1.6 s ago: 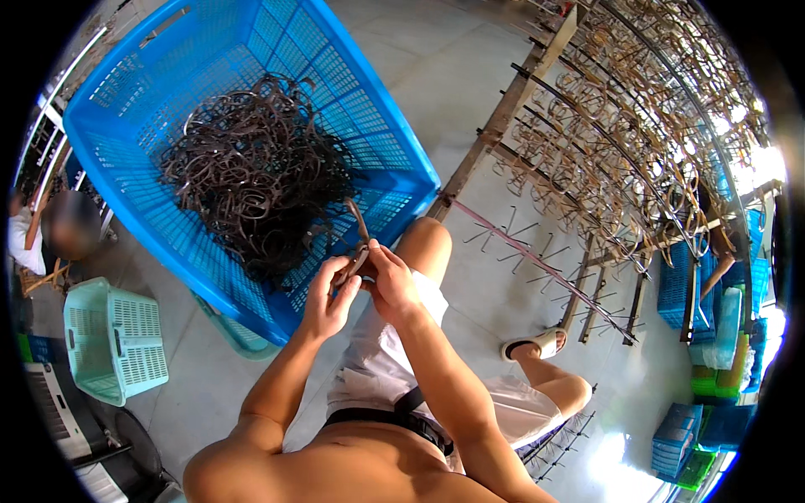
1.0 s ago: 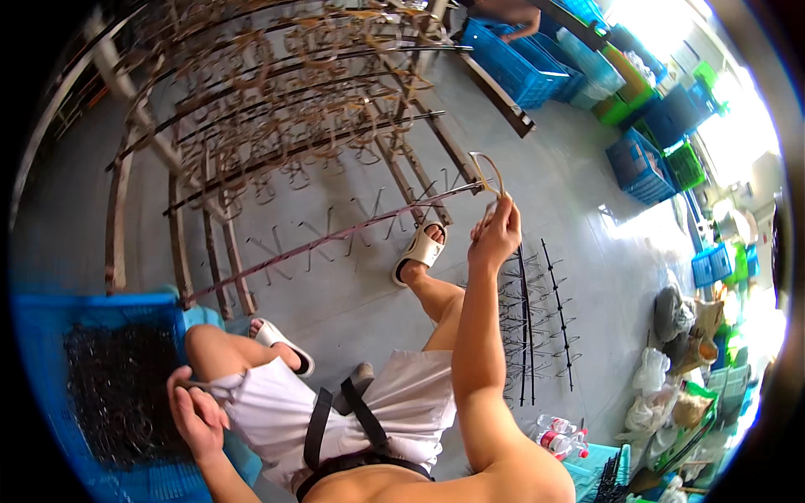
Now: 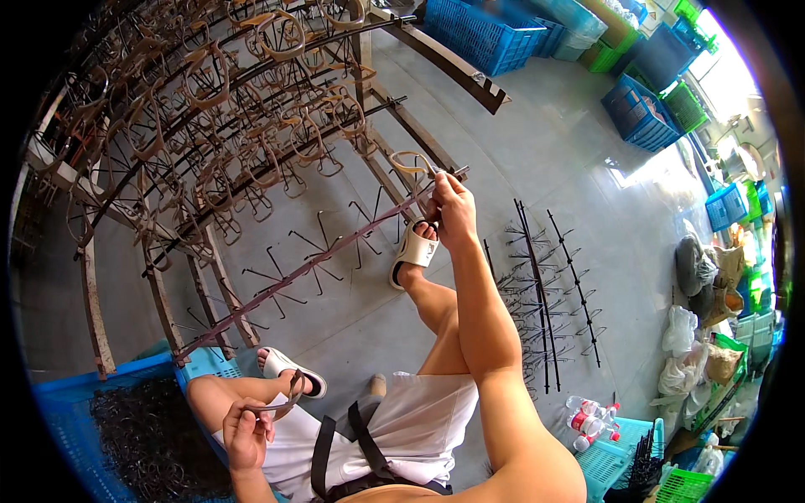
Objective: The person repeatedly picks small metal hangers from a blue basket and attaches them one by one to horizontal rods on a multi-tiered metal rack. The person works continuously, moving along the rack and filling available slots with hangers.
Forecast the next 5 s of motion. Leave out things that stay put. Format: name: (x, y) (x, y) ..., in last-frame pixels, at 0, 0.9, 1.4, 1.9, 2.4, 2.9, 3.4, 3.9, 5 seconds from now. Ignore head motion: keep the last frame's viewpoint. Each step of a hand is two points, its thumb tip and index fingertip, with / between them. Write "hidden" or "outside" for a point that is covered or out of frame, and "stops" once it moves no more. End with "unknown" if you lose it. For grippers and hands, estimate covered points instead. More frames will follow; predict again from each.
brown eyeglass frame: (277, 401) (284, 403) (286, 396) (289, 393) (291, 394) (293, 394) (296, 393) (299, 393) (306, 330)
right hand: (440, 173)/(435, 184) (429, 184)/(422, 182) (429, 182)/(424, 182) (441, 177)/(434, 176) (433, 182)/(424, 183) (444, 180)/(433, 181) (444, 181)/(432, 180) (431, 182)/(426, 179) (311, 336)/(313, 336)

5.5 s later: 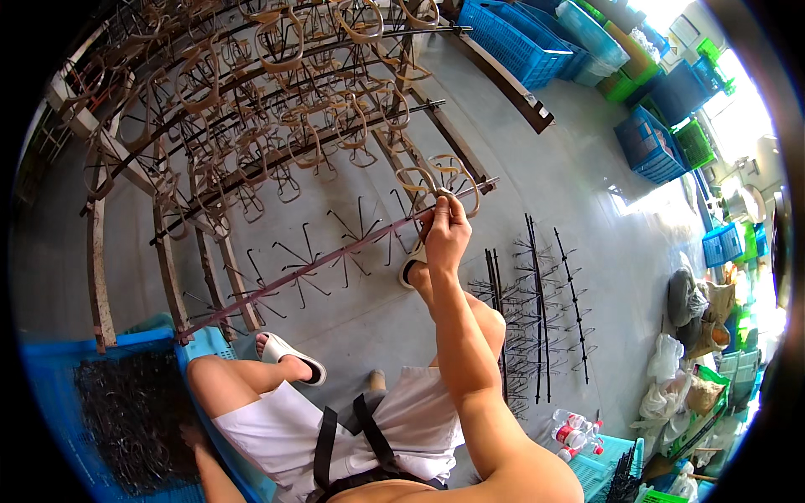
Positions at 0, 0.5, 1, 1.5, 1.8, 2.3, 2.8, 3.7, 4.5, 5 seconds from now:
brown eyeglass frame: hidden hidden hidden hidden hidden (202, 379) (270, 394) (377, 217) (375, 218) (365, 231)
brown eyeglass frame: hidden hidden hidden hidden hidden (224, 420) (256, 405) (250, 405) (273, 409) (284, 386)
left hand: (192, 420)/(181, 423) (173, 398)/(172, 395) (176, 406)/(172, 403) (180, 408)/(181, 399) (186, 414)/(185, 407) (204, 406)/(189, 394) (267, 406)/(259, 397) (226, 387)/(237, 382) (261, 414)/(265, 376) (285, 401)/(276, 381)
right hand: (443, 200)/(433, 199) (453, 203)/(442, 205) (444, 208)/(435, 208) (439, 209)/(432, 209) (454, 199)/(443, 202) (238, 364)/(232, 364) (289, 392)/(273, 380) (401, 214)/(390, 214) (396, 218)/(385, 220) (382, 229)/(376, 227)

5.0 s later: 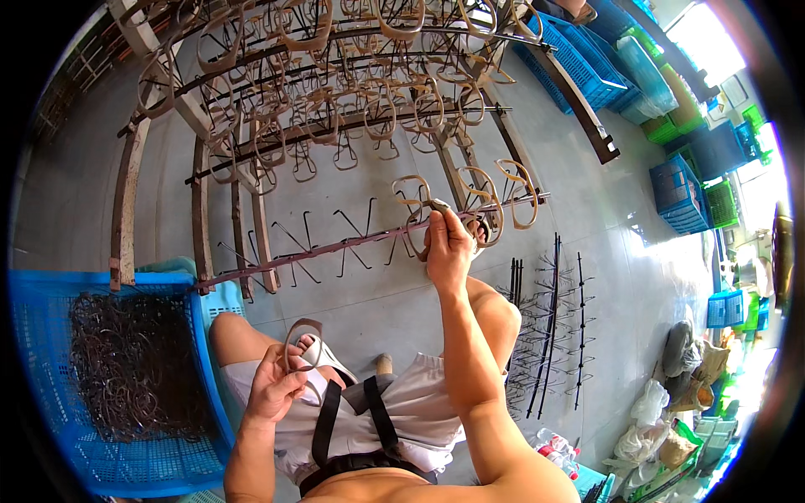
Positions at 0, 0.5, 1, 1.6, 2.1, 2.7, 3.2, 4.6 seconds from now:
brown eyeglass frame: (416, 214) (431, 207) (418, 209) (421, 207) (414, 212) (413, 214) (420, 209) (425, 214)
brown eyeglass frame: (303, 358) (307, 361) (319, 357) (320, 355) (324, 355) (330, 353) (320, 354) (373, 214)
left hand: (302, 375)/(295, 352) (298, 384)/(302, 367) (304, 376)/(312, 367) (301, 373)/(311, 368) (307, 371)/(317, 363) (311, 370)/(321, 361) (303, 372)/(313, 364) (186, 358)/(182, 362)
right hand: (434, 215)/(426, 212) (453, 205)/(441, 204) (435, 206)/(424, 214) (438, 204)/(427, 209) (435, 211)/(426, 220) (429, 213)/(423, 214) (441, 208)/(431, 210) (396, 219)/(382, 226)

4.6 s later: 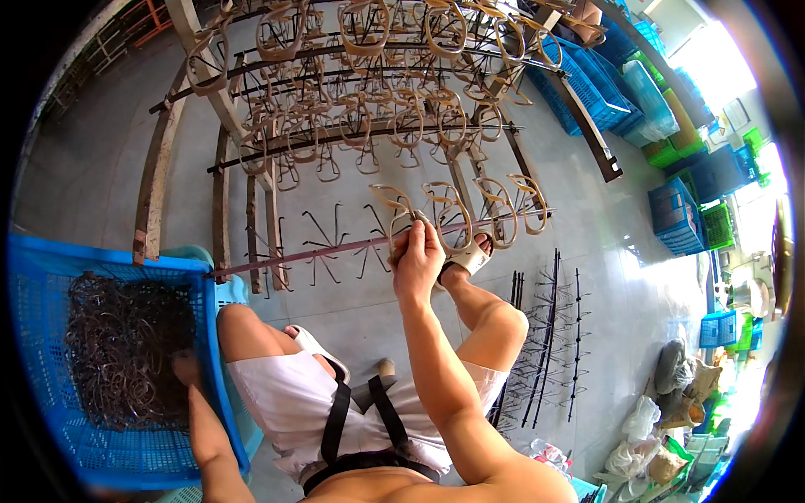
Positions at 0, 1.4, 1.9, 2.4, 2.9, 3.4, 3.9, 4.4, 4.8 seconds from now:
brown eyeglass frame: (399, 216) (391, 224) (385, 226) (392, 221) (391, 228) stops
brown eyeglass frame: hidden hidden hidden (162, 340) (254, 377) (308, 329) (349, 229) (336, 231) (326, 235)
brown eyeglass frame: hidden hidden hidden (167, 352) (265, 395) (296, 358) (303, 368) (284, 301) (279, 285)
brown eyeglass frame: hidden hidden hidden (165, 361) (265, 404) (296, 369) (300, 377) (276, 307) (272, 292)
left hand: (186, 349)/(182, 353) (184, 353)/(185, 363) (169, 345)/(173, 352) (145, 367)/(156, 358) (215, 368)/(247, 390) (296, 390)/(300, 379) (283, 351)/(287, 344) (251, 262)/(261, 260) (254, 255)/(262, 267)
right hand: (421, 222)/(406, 228) (404, 221)/(396, 225) (397, 221)/(394, 228) (400, 230)/(408, 222) (278, 354)/(272, 343) (330, 347)/(329, 318) (367, 244)/(364, 240) (361, 228)/(348, 236) (344, 237)/(334, 248)

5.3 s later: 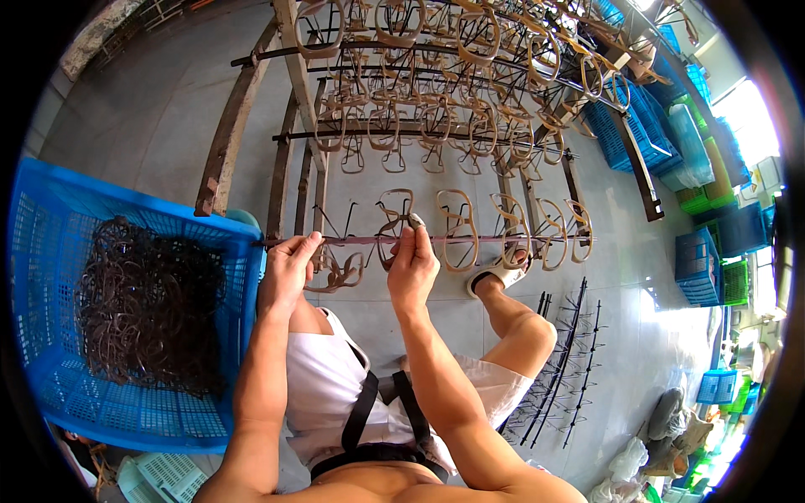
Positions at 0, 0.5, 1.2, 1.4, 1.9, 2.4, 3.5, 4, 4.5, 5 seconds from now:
brown eyeglass frame: (337, 270) (338, 269) (333, 288) (363, 277) (353, 222) (348, 221) (347, 227) (338, 234) stops
brown eyeglass frame: (327, 275) (327, 275) (302, 307) (274, 304) (273, 245) (272, 243) (259, 254) (283, 353) (367, 361) (525, 326)
maroon rod with wire hooks: (433, 239) (433, 240) (416, 245) (416, 245) (421, 241) (426, 240) (431, 240) (434, 236) (434, 236) (442, 229)
left hand: (318, 236)/(321, 249) (319, 231)/(323, 245) (314, 337)/(315, 329) (283, 314)/(285, 307) (321, 235)/(318, 230) (316, 234)/(319, 232) (292, 245)/(298, 236) (226, 321)/(236, 314) (348, 343)/(354, 333) (309, 258)/(302, 260)
right hand: (407, 230)/(403, 233) (405, 227)/(400, 229) (336, 318)/(331, 323) (367, 291)/(358, 288) (367, 228)/(359, 229) (357, 229)/(345, 236) (345, 242)/(351, 233) (334, 361)/(330, 338) (443, 332)/(424, 327) (530, 322)/(521, 322)

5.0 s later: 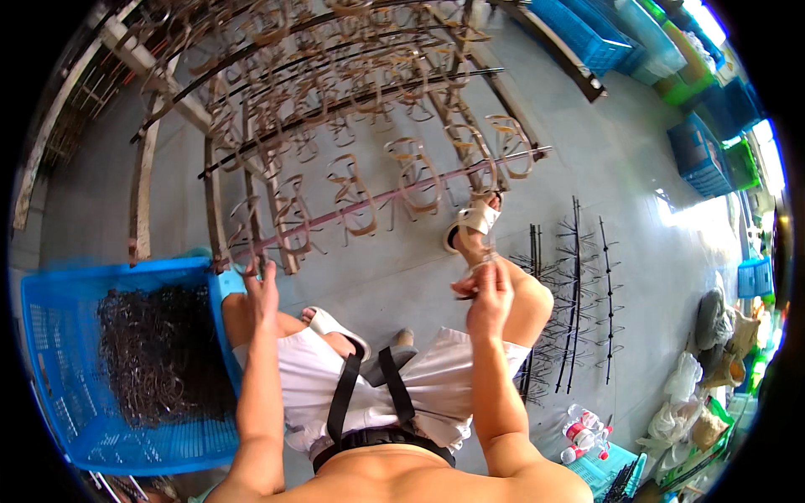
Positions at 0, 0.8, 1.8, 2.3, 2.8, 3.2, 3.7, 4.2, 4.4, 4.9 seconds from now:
brown eyeglass frame: (481, 270) (530, 153) (493, 152) (491, 152) (489, 152) (493, 152) (498, 151) hidden hidden hidden
maroon rod with wire hooks: (386, 196) (404, 194) (406, 194) (407, 193) (408, 190) (408, 189) (374, 198) (336, 214) stops
left hand: (262, 268)/(260, 271) (215, 236)/(221, 239) (217, 237)/(224, 240) (219, 235)/(226, 238) (220, 232)/(227, 236) (219, 232)/(226, 234) (198, 261)/(205, 260) (228, 329)/(221, 330) (230, 331)/(229, 329) (192, 346)/(199, 344)
right hand: (486, 265)/(477, 267) (550, 167)/(542, 163) (512, 161)/(506, 150) (510, 160)/(503, 151) (507, 157)/(500, 155) (514, 153)/(505, 148) (548, 179)/(551, 180) (311, 318)/(307, 303) (283, 329)/(284, 322) (223, 341)/(220, 333)

